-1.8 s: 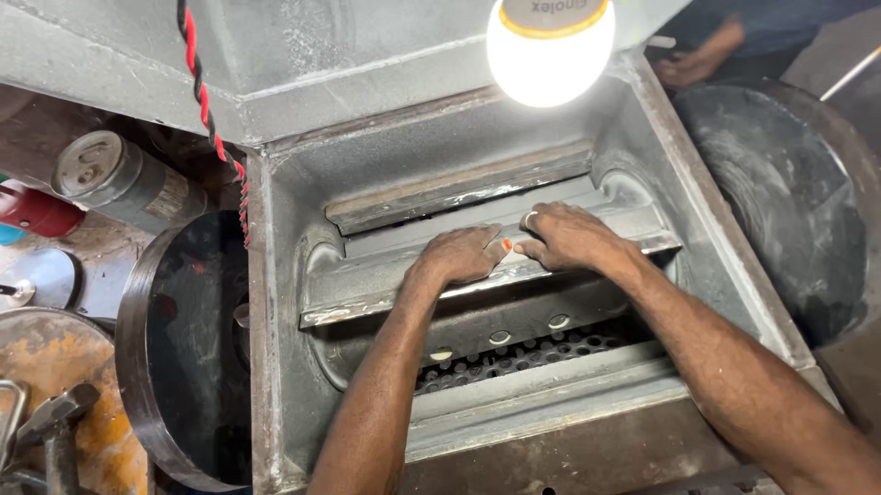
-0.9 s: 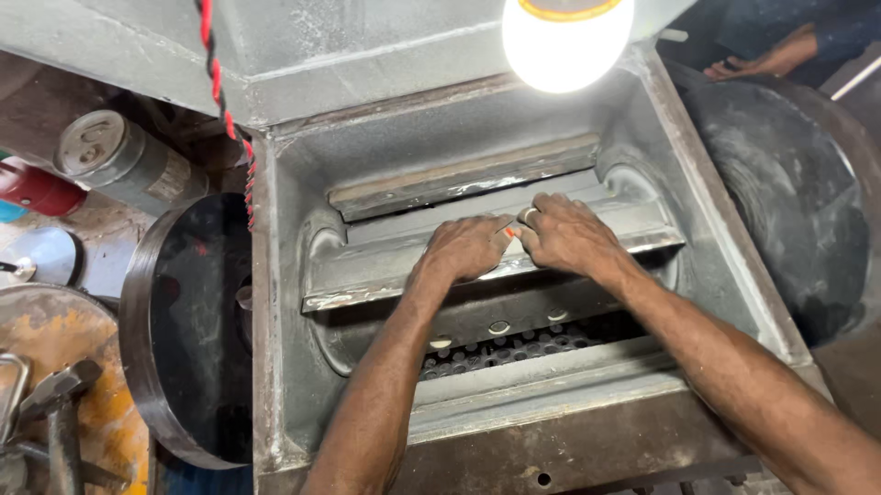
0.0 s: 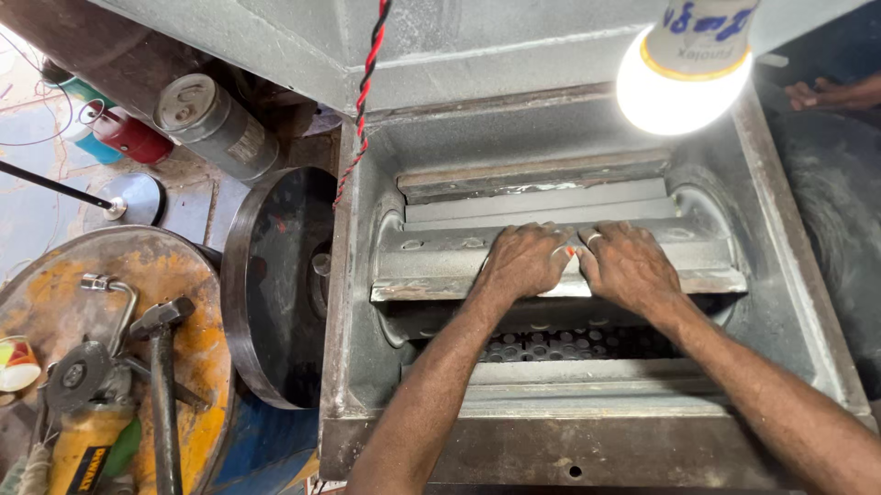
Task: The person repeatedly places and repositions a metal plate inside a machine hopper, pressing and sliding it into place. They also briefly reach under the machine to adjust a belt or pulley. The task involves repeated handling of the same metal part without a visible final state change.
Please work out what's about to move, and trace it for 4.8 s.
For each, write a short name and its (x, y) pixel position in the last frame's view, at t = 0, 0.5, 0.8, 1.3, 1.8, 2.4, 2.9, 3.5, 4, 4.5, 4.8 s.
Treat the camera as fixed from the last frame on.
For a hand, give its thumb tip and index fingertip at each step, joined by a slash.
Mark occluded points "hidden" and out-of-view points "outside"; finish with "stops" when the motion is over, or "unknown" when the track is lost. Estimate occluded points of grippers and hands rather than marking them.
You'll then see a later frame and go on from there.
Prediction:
grey metal rotor with blade plates: (556, 264) (556, 264) (556, 262) (558, 264) (558, 265) (563, 266) (566, 269) (562, 268) (557, 277) (543, 278) (545, 282)
left hand: (562, 254)/(565, 236) (576, 255)/(571, 232) (575, 251)/(571, 232) (580, 236)/(566, 233) (570, 237)/(557, 247) (551, 245)/(557, 245) (555, 243)/(543, 242) (565, 293)/(564, 252) (532, 365)/(564, 288) (551, 391)/(556, 299) (557, 396)/(556, 313)
right hand: (586, 256)/(592, 233) (589, 255)/(593, 230) (591, 249)/(592, 231) (589, 238)/(592, 236) (588, 240)/(593, 237) (586, 236)/(593, 237) (591, 248)/(599, 240) (585, 298)/(591, 249) (588, 349)/(586, 291) (593, 224)/(600, 199) (592, 224)/(597, 213)

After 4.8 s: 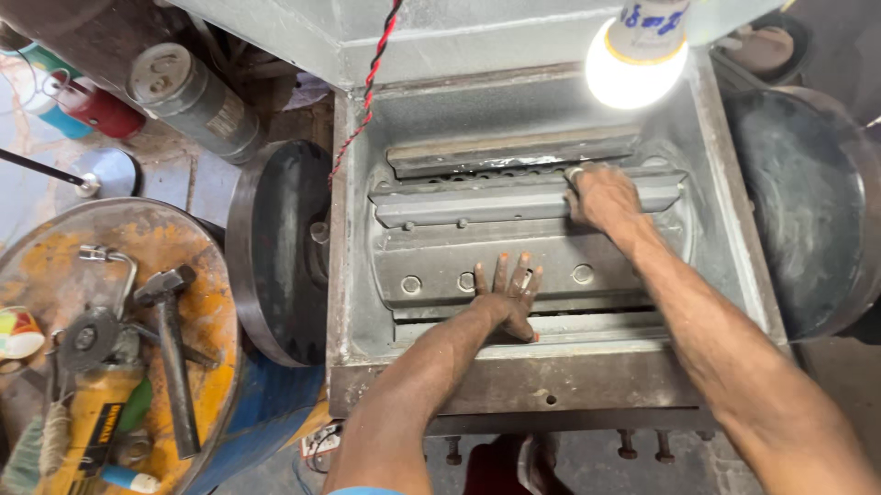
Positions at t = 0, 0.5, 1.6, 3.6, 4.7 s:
grey metal rotor with blade plates: (529, 245) (541, 247) (538, 224) (522, 225) (528, 228)
left hand: (538, 341)/(538, 272) (509, 218)/(510, 224) (515, 283)/(516, 208) (495, 199)/(489, 192) (486, 276)/(489, 281)
right hand: (570, 193)/(574, 183) (608, 240)/(598, 225) (595, 248)/(584, 237) unknown

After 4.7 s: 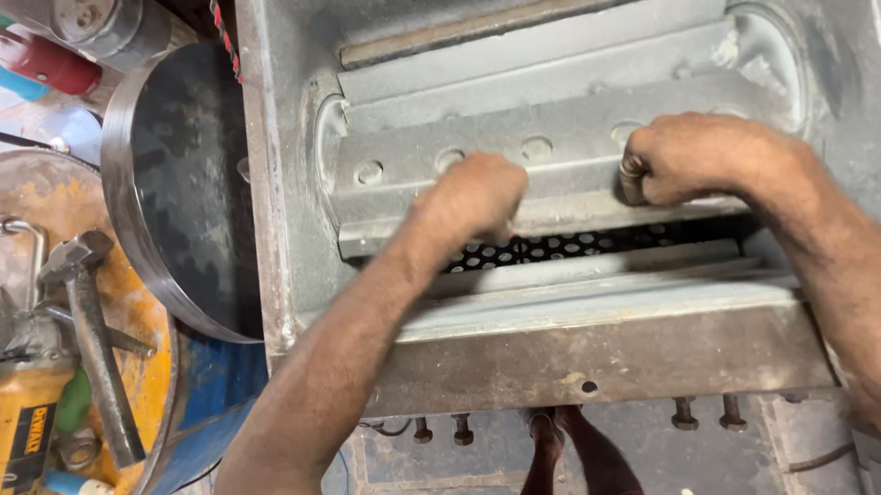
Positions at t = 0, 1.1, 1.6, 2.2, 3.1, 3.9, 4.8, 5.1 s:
grey metal rotor with blade plates: (544, 144) (542, 145) (542, 143) (541, 140) (555, 128) (554, 130) (550, 140) (550, 138)
left hand: (486, 221)/(490, 229) (455, 77)/(448, 8) (444, 93)/(443, 41) (486, 66)/(447, 88) (484, 171)/(464, 157) (506, 167)/(572, 116) (587, 144)/(598, 122) (476, 63)/(466, 71)
right hand: (664, 188)/(651, 195) (661, 79)/(661, 5) (682, 59)/(695, 15) (688, 52)/(703, 38) (698, 117)/(705, 122) (651, 76)/(657, 8) (685, 48)/(666, 16) (709, 48)/(679, 33)

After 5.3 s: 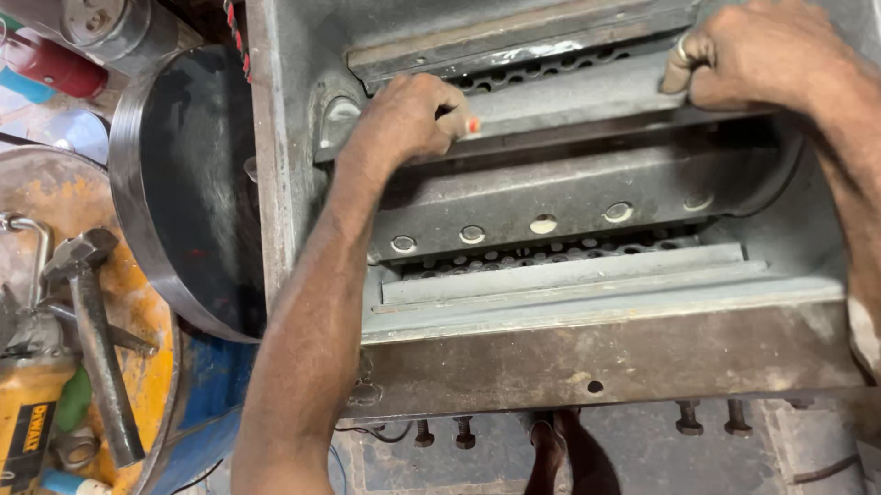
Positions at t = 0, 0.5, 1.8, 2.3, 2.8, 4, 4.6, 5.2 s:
grey metal rotor with blade plates: (548, 154) (554, 151) (536, 164) (546, 164) (551, 159) (531, 142) (528, 139) (537, 135)
left hand: (453, 127)/(456, 131) (480, 192)/(473, 177) (495, 253)/(479, 233) (453, 125)/(440, 69) (462, 120)/(443, 85) (445, 176)/(429, 172) (457, 219)/(448, 197) (485, 214)/(456, 192)
right hand: (709, 87)/(672, 78) (693, 159)/(691, 159) (635, 70)/(655, 25) (638, 88)/(651, 35) (642, 83)/(657, 42) (620, 151)/(639, 132) (616, 183)/(620, 166) (611, 157)/(623, 162)

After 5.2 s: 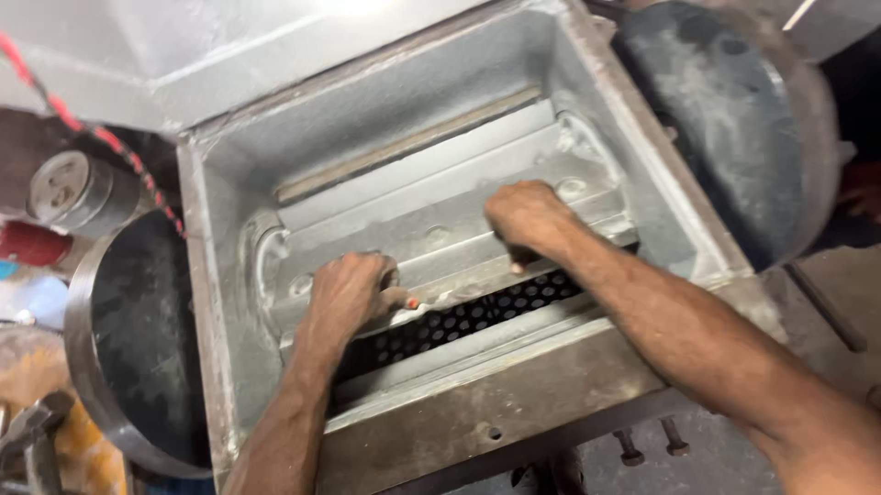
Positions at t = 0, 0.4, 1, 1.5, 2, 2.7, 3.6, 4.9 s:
grey metal rotor with blade plates: (443, 231) (432, 236) (443, 242) (440, 246) (453, 239) (456, 229) (460, 231) (430, 245)
left hand: (412, 304)/(385, 289) (416, 302)/(408, 264) (447, 300)/(455, 245) (468, 279)/(474, 246) (487, 239)/(467, 236) (504, 252)/(492, 224) (476, 257)/(478, 231) (523, 291)/(500, 209)
right hand: (509, 236)/(519, 239) (504, 231)/(508, 233) (506, 252)/(512, 251) (523, 250)/(524, 245) (536, 277)/(542, 251) (533, 276)/(496, 244) (529, 279)/(534, 255) (537, 268)/(516, 213)

